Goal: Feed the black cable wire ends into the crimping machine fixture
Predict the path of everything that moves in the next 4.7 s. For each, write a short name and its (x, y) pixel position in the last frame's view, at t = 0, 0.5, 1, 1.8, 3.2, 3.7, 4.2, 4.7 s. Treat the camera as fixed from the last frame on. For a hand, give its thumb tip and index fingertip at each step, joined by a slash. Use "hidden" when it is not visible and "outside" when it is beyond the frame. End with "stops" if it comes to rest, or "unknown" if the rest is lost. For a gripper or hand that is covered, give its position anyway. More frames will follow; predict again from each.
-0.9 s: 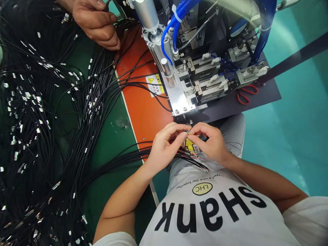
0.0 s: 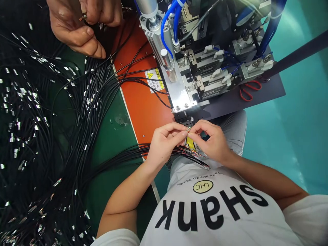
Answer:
black cable with stripped wire ends: (130, 147) (130, 147) (131, 145) (131, 146) (140, 136) stops
left hand: (189, 132)/(188, 131) (187, 132)/(187, 133) (189, 132)/(187, 131) (191, 134)/(189, 135) (178, 126)/(186, 121) (178, 126)/(186, 121) (178, 127)/(187, 120) (181, 127)/(187, 120)
right hand: (190, 134)/(192, 138) (189, 134)/(191, 138) (191, 134)/(191, 137) (192, 131)/(190, 133) (194, 116)/(196, 118) stops

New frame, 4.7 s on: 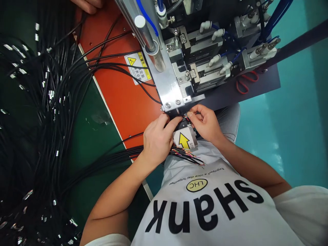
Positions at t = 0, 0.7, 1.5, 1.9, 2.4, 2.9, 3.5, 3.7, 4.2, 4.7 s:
black cable with stripped wire ends: (125, 139) (123, 141) (122, 142) (123, 141) (121, 141) (115, 134) (104, 107) (94, 88) (100, 90) (100, 90)
black cable with stripped wire ends: hidden hidden hidden hidden hidden hidden hidden hidden (116, 163) (108, 170)
left hand: (173, 128)/(180, 118) (173, 128)/(181, 120) (172, 128)/(181, 120) (171, 128)/(177, 121) (159, 143)/(161, 127) (159, 137)/(157, 119) (55, 146)/(64, 143) (67, 127)/(65, 120) (127, 161)/(122, 162) (173, 142)/(177, 137)
right hand: (186, 114)/(189, 117) (190, 118)/(189, 120) (189, 114)/(189, 116) (197, 118)/(190, 115) (186, 114)/(188, 119) (200, 113)/(196, 117) (193, 152)/(188, 147) (189, 156)/(184, 151) (194, 149)/(185, 146) (194, 145)/(190, 139)

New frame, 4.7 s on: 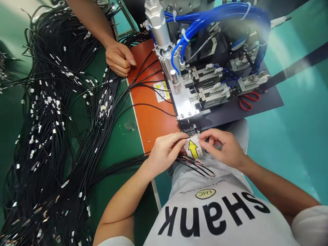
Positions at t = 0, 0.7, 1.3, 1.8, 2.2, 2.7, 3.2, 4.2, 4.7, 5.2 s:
black cable with stripped wire ends: (139, 156) (142, 153) (143, 153) (142, 153) (142, 153) (141, 153) (140, 153) (142, 152) (141, 152) (144, 150)
left hand: (185, 142)/(188, 138) (195, 141)/(196, 146) (192, 139)/(192, 141) (191, 140)/(191, 142) (190, 139)/(190, 139) (192, 136)/(191, 136) (190, 137)/(189, 137) (191, 139)/(190, 140) (190, 139)/(189, 140) (191, 142)/(193, 140)
right hand: (202, 145)/(198, 141) (200, 139)/(197, 139) (194, 139)/(196, 138) (196, 137)/(197, 138) (191, 142)/(193, 139) (193, 140)/(194, 141) (192, 139)/(194, 141) (196, 137)/(197, 139) (194, 138)/(194, 138) (193, 138)/(196, 140)

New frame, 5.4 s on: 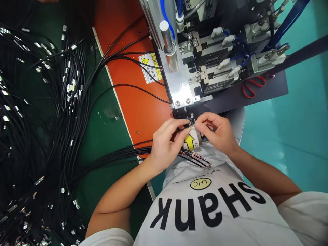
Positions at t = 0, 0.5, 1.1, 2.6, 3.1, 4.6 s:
black cable with stripped wire ends: (132, 145) (135, 138) (136, 137) stops
left hand: (187, 133)/(189, 124) (183, 123)/(189, 119) (181, 123)/(188, 118) stops
right hand: (195, 125)/(197, 127) (196, 114)/(199, 117) (194, 114)/(197, 116) stops

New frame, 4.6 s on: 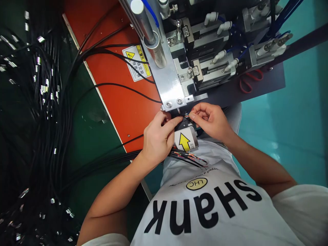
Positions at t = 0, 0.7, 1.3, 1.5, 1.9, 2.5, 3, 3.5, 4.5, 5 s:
black cable with stripped wire ends: (124, 143) (122, 145) (122, 144) (122, 144) (122, 145) (122, 144) (121, 146) (122, 144) (119, 142) (112, 128)
left hand: (173, 125)/(182, 119) (173, 126)/(182, 120) (171, 126)/(181, 120) (171, 126)/(181, 120) (171, 125)/(181, 120) (170, 126)/(180, 119) (170, 126)/(178, 122) (170, 129)/(177, 122) (156, 144)/(158, 126) (74, 164)/(74, 155)
right hand: (190, 116)/(191, 117) (189, 114)/(190, 115) (188, 114)/(190, 115) (188, 113)/(190, 115) (186, 114)/(189, 115) (187, 112)/(191, 115) (189, 114)/(188, 116) (193, 113)/(189, 112) (204, 109)/(196, 115) (211, 127)/(207, 128)

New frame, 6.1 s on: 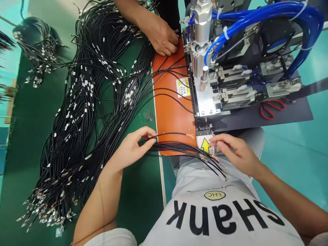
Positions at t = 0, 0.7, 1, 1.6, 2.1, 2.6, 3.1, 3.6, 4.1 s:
black cable with stripped wire ends: (153, 137) (163, 141) (163, 141) (162, 139) (162, 139) (163, 139) (163, 138) (165, 138) (162, 139)
left hand: (157, 140)/(158, 137) (213, 137)/(216, 135) (210, 138)/(212, 137) (209, 138)/(210, 138) (208, 139)/(209, 137) (208, 138)/(208, 137) (209, 138)/(208, 136) (214, 129)/(210, 131) (211, 132)/(210, 133)
right hand: (219, 143)/(211, 142) (218, 134)/(218, 130) (219, 134)/(220, 136) (217, 136)/(217, 135) (214, 137)/(215, 136) (213, 135)/(214, 136) (214, 134)/(214, 135) (213, 138)/(213, 140) (213, 137)/(213, 140)

